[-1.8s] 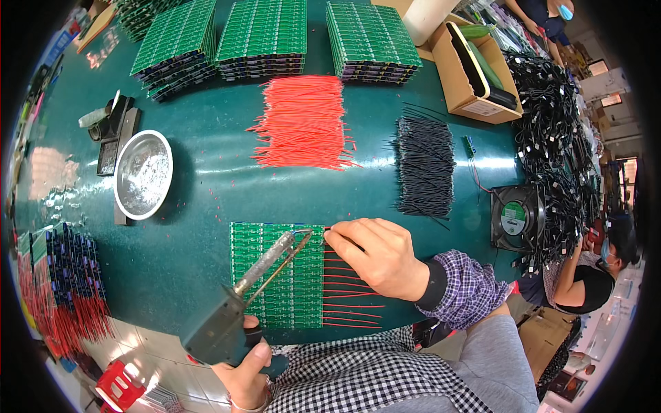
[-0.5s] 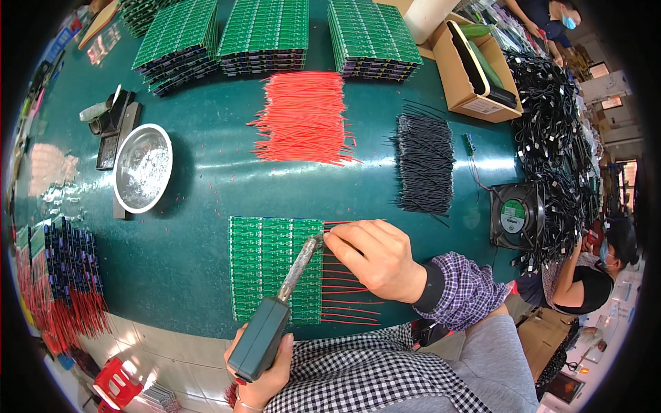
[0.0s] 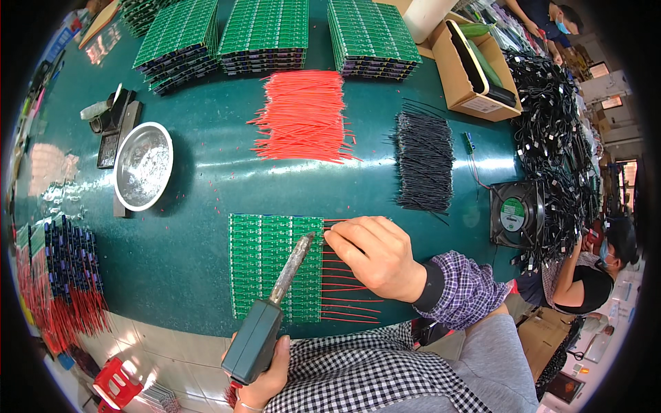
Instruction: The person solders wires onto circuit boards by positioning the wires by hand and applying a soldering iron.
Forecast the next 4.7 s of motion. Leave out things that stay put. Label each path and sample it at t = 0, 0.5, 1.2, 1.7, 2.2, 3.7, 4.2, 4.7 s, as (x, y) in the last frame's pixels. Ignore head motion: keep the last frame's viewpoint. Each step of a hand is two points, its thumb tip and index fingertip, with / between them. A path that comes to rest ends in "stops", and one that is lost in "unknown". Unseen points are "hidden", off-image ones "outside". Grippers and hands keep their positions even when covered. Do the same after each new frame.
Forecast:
dark green soldering gun: (263, 318) (270, 318) (267, 323) (264, 325) (270, 324) (273, 328) (268, 334) (265, 335)
left hand: (285, 340)/(270, 332) (285, 342)/(272, 331) (283, 345)/(271, 334) (282, 347)/(270, 338) (284, 346)/(274, 337) (286, 354)/(276, 344) (284, 355)/(271, 345) (283, 357)/(270, 346)
right hand: (341, 250)/(335, 233) (341, 256)/(335, 242) (340, 256)/(334, 240) (345, 263)/(335, 246) (340, 262)/(334, 249) (339, 268)/(333, 256) (339, 268)/(334, 257) (340, 277)/(331, 263)

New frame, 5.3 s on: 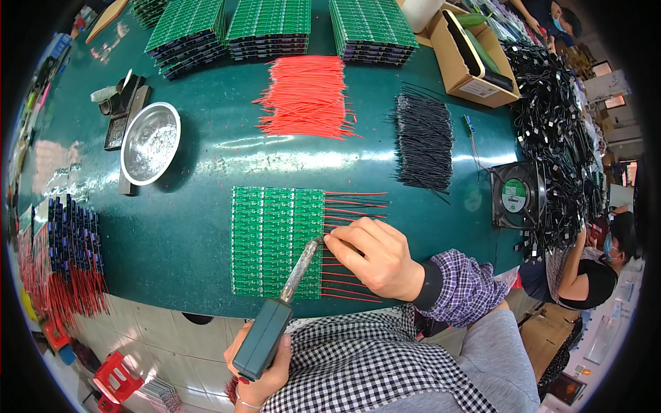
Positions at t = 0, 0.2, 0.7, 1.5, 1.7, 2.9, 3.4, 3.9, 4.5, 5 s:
dark green soldering gun: (273, 315) (266, 319) (271, 315) (143, 350) (117, 271) (271, 320) (262, 326) stops
left hand: (284, 342)/(274, 331) (281, 343)/(270, 333) (285, 341)/(273, 331) (182, 337)/(156, 327) (153, 281)/(127, 269) (283, 347)/(272, 338) stops
right hand: (340, 253)/(334, 239) (339, 252)/(335, 240) (339, 250)/(335, 239) (340, 251)/(335, 240) (339, 250)/(335, 238) (340, 259)/(335, 249) (340, 259)/(335, 246) (339, 265)/(334, 254) stops

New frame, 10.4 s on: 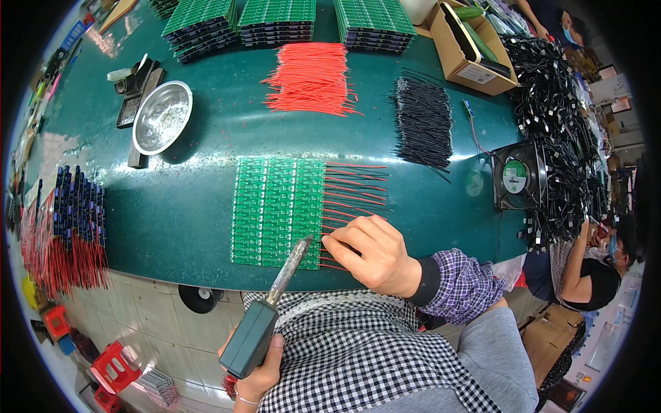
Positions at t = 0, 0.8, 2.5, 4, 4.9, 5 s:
dark green soldering gun: (258, 315) (257, 312) (261, 316) (236, 306) (260, 297) (262, 297)
left hand: (276, 337)/(263, 329) (276, 334)/(264, 327) (276, 341)/(264, 331) (262, 323)/(250, 311) (281, 322)/(261, 305) (282, 322)/(260, 305)

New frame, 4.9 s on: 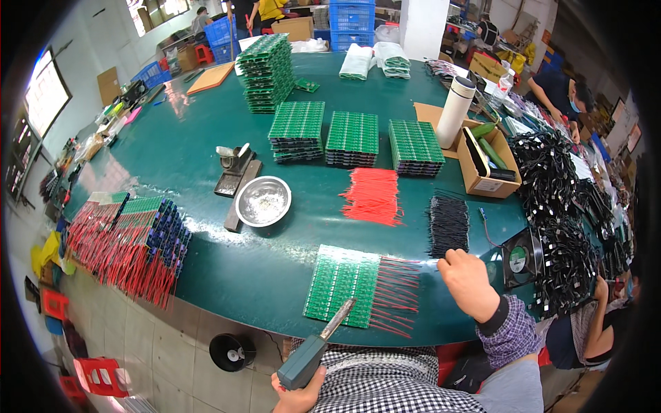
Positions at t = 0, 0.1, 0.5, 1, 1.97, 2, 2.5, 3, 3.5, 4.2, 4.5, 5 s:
dark green soldering gun: (312, 349) (313, 349) (306, 348) (304, 352) (304, 366) (304, 366) (311, 367) (306, 370) (308, 367) (304, 368) (303, 359) (223, 245)
short black wires: hidden hidden (437, 263) (437, 262) (373, 318) stops
left hand: (325, 371)/(311, 356) (325, 371)/(310, 355) (320, 369)/(304, 355) (317, 372)/(307, 362) (311, 389)/(302, 373) (312, 389)/(302, 374) (316, 385)/(309, 376) (314, 388)/(307, 381) (314, 387)/(306, 378) (313, 385)/(306, 377) (310, 378)/(301, 369) (244, 271)/(231, 261)
right hand: (449, 274)/(446, 269) (443, 277)/(441, 272) (449, 270)/(446, 269) (451, 279)/(449, 277) (380, 324)/(376, 317) stops

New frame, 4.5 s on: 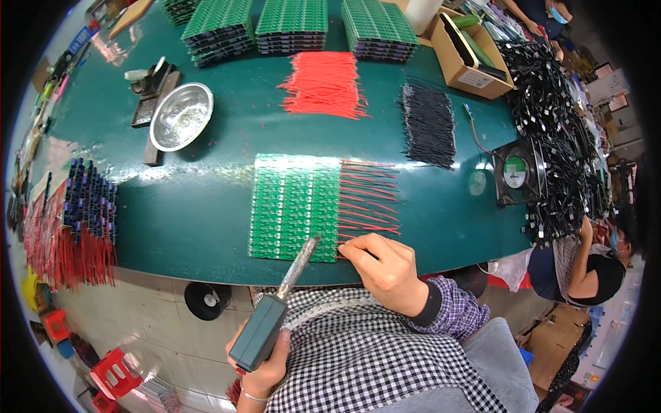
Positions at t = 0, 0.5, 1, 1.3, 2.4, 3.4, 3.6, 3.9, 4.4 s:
dark green soldering gun: (268, 310) (139, 189) (250, 313) (271, 323) (274, 329) (272, 324) (277, 323) (278, 324) (268, 325)
left hand: (281, 332)/(268, 323) (170, 216)/(154, 207) (268, 337)/(242, 312) (287, 345)/(273, 335) (286, 348)/(275, 339) (284, 345)/(274, 336) (285, 344)/(277, 337) (285, 345)/(277, 338) (284, 345)/(271, 337)

